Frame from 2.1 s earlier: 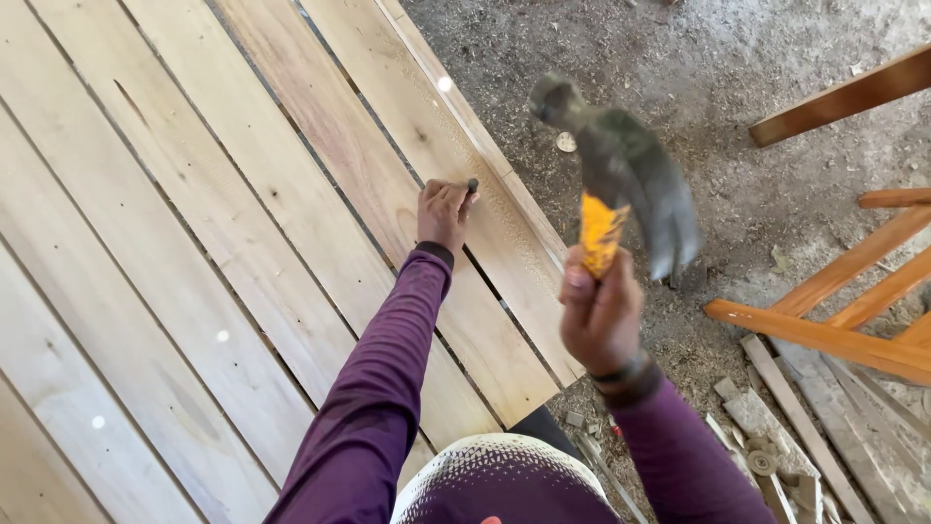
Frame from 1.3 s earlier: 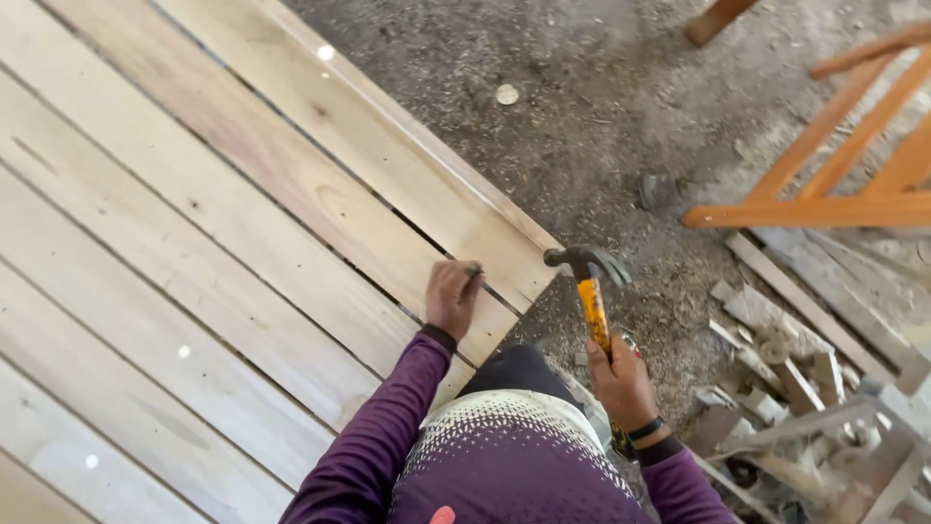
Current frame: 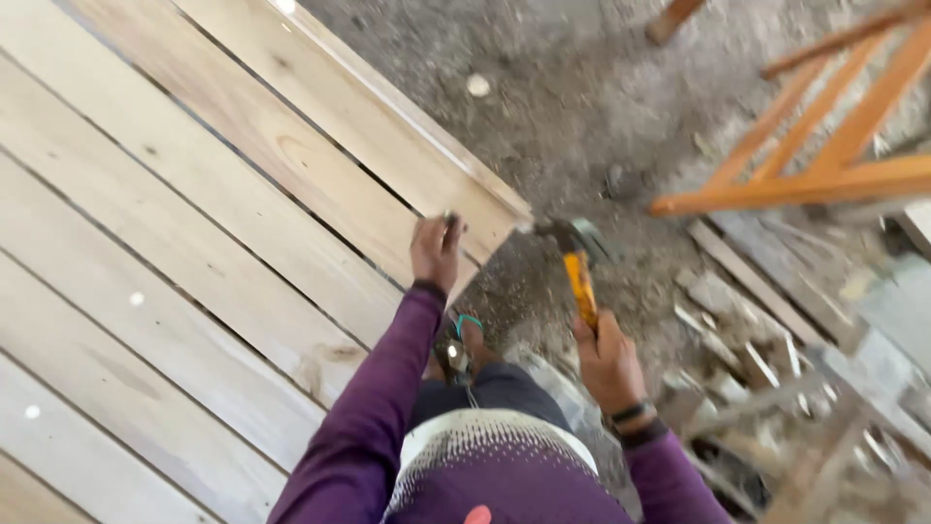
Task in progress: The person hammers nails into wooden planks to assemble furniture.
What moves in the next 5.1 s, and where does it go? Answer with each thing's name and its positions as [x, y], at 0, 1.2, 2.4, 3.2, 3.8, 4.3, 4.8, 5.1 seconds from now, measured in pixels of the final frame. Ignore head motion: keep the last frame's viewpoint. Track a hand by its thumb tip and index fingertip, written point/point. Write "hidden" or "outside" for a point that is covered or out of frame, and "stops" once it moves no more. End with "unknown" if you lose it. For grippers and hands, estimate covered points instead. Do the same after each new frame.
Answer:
claw hammer with yellow and black handle: [580, 285] [502, 352] [662, 269] [680, 255] [689, 231] [674, 213] [622, 165] [673, 123]
small dark metal nail punch: [451, 224] [277, 393] [372, 244] [499, 116] [515, 158] [539, 181] stops
left hand: [462, 227]/[461, 228] [287, 385]/[288, 383] [375, 237]/[373, 240] [507, 120]/[500, 121] [521, 165]/[510, 165] [545, 186]/[528, 185] [548, 187]/[536, 184] [550, 186]/[538, 185]
right hand: [578, 316]/[586, 323] [509, 386]/[524, 389] [671, 293]/[676, 297] [691, 269]/[700, 283] [696, 245]/[703, 257] [686, 228]/[692, 242] [641, 183]/[644, 199] [681, 145]/[671, 160]

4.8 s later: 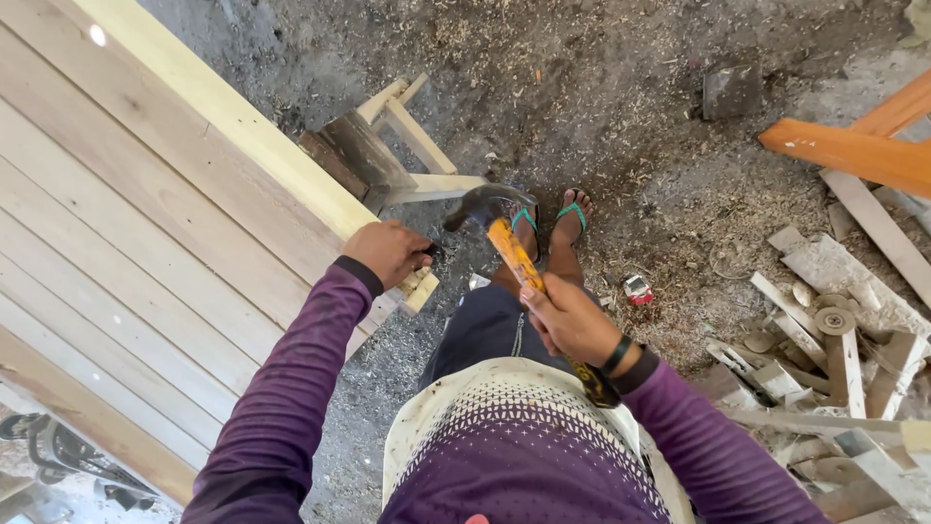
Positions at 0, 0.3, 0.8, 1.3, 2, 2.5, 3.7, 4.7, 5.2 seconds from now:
claw hammer with yellow and black handle: [515, 256] [593, 210] [600, 232] [535, 255] [540, 242] [629, 195] [288, 56] [341, 13] [301, 64]
small dark metal nail punch: [429, 249] [428, 252] [428, 233] [433, 245] [435, 253] [343, 187] [241, 94] [247, 88] [252, 87]
left hand: [430, 262]/[425, 247] [430, 263]/[425, 251] [434, 253]/[425, 244] [433, 258]/[429, 246] [433, 263]/[429, 251] [354, 196]/[344, 194] [242, 107]/[238, 101] [248, 94]/[246, 95] [250, 96]/[249, 92]
right hand: [526, 293]/[533, 311] [589, 256]/[573, 272] [591, 268]/[588, 286] [541, 290]/[547, 308] [567, 271]/[558, 286] [623, 227]/[623, 236] [296, 81]/[314, 103] [342, 46]/[354, 65] [307, 93]/[324, 113]

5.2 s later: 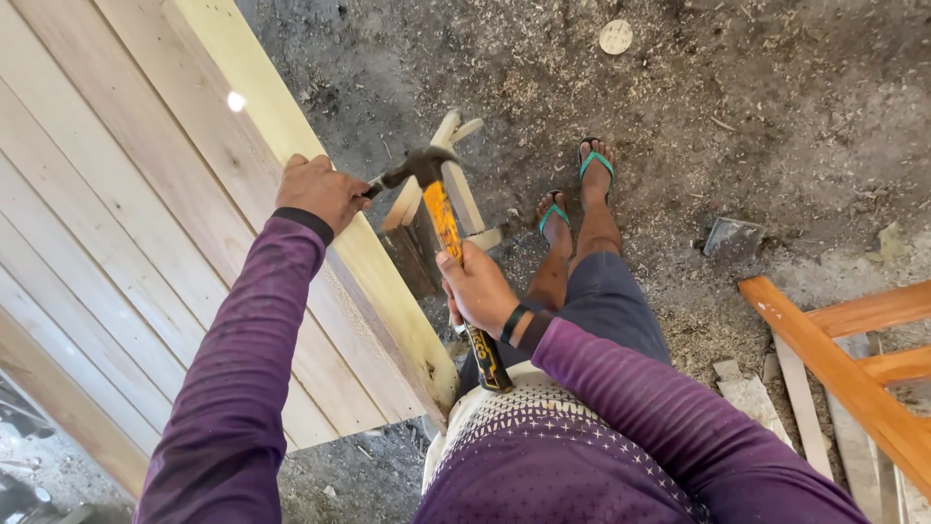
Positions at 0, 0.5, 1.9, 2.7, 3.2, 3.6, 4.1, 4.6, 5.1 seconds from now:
claw hammer with yellow and black handle: [442, 221] [599, 147] outside outside outside outside outside outside outside
small dark metal nail punch: [371, 191] [370, 194] outside outside outside outside outside outside outside
left hand: [368, 203]/[364, 191] [368, 202]/[365, 191] outside outside outside outside outside stops
right hand: [441, 253]/[448, 269] [540, 186]/[527, 195] [465, 26]/[466, 47] outside/[313, 14] outside outside/[327, 6] outside/[330, 10] outside outside

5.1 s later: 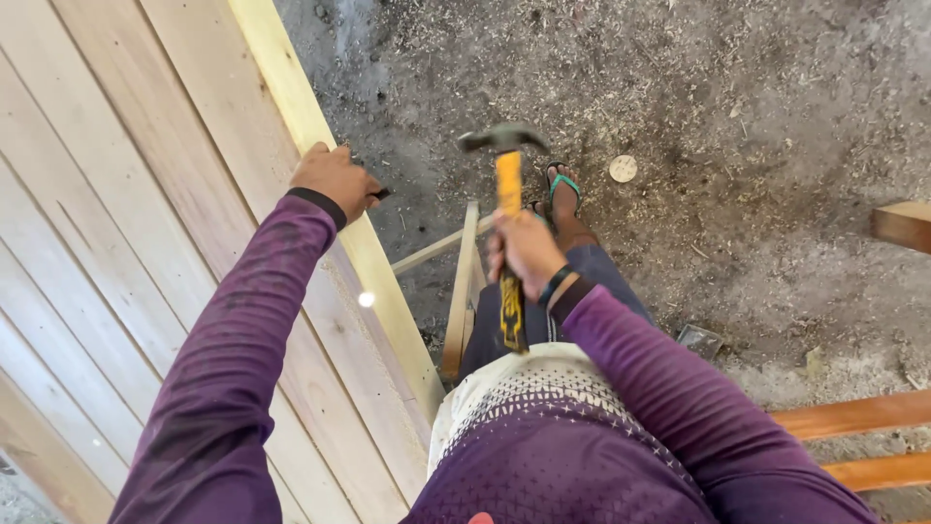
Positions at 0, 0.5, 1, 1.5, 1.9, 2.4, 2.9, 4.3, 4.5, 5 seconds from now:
claw hammer with yellow and black handle: [509, 186] [547, 94] [479, 17] outside outside outside outside outside outside outside
small dark metal nail punch: [381, 194] [368, 131] outside outside outside outside outside outside outside outside
left hand: [377, 206]/[376, 197] [371, 145]/[360, 138] outside outside outside outside outside outside outside outside
right hand: [494, 223]/[494, 234] [534, 117]/[528, 132] [467, 45]/[468, 63] outside/[385, 15] [333, 12]/[344, 35] outside outside/[409, 4] outside outside outside

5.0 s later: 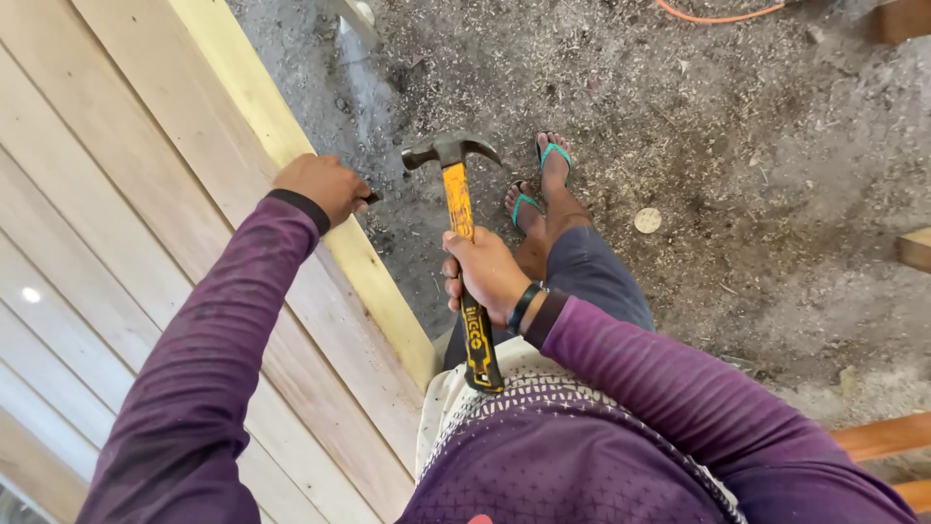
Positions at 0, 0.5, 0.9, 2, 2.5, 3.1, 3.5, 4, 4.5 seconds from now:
claw hammer with yellow and black handle: [458, 204] [428, 234] [581, 160] [482, 25] outside outside outside outside outside
small dark metal nail punch: [371, 198] [364, 192] [368, 192] [270, 5] outside outside outside stops
left hand: [364, 204]/[366, 193] [359, 204]/[361, 194] [357, 200]/[360, 189] [270, 19]/[266, 26] outside outside outside stops
right hand: [445, 234]/[451, 246] [422, 262]/[428, 272] [528, 183]/[520, 199] [471, 51]/[467, 66] outside outside/[295, 3] outside outside/[285, 1] outside

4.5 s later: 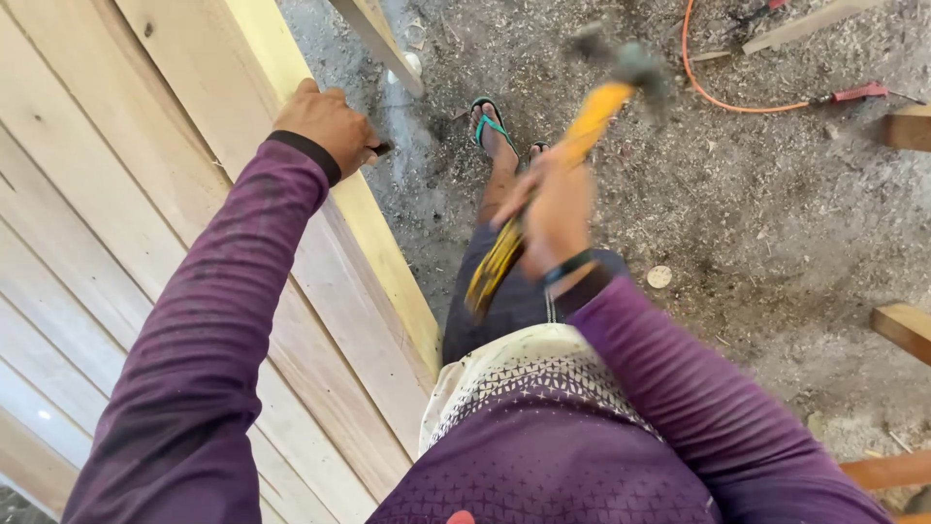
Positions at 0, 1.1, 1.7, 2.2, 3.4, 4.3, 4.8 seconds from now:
claw hammer with yellow and black handle: [583, 131] outside outside outside outside outside outside
small dark metal nail punch: [381, 148] outside outside outside outside outside outside
left hand: [374, 161]/[370, 149] outside outside outside outside outside outside
right hand: [547, 159]/[533, 172] outside outside outside outside outside outside

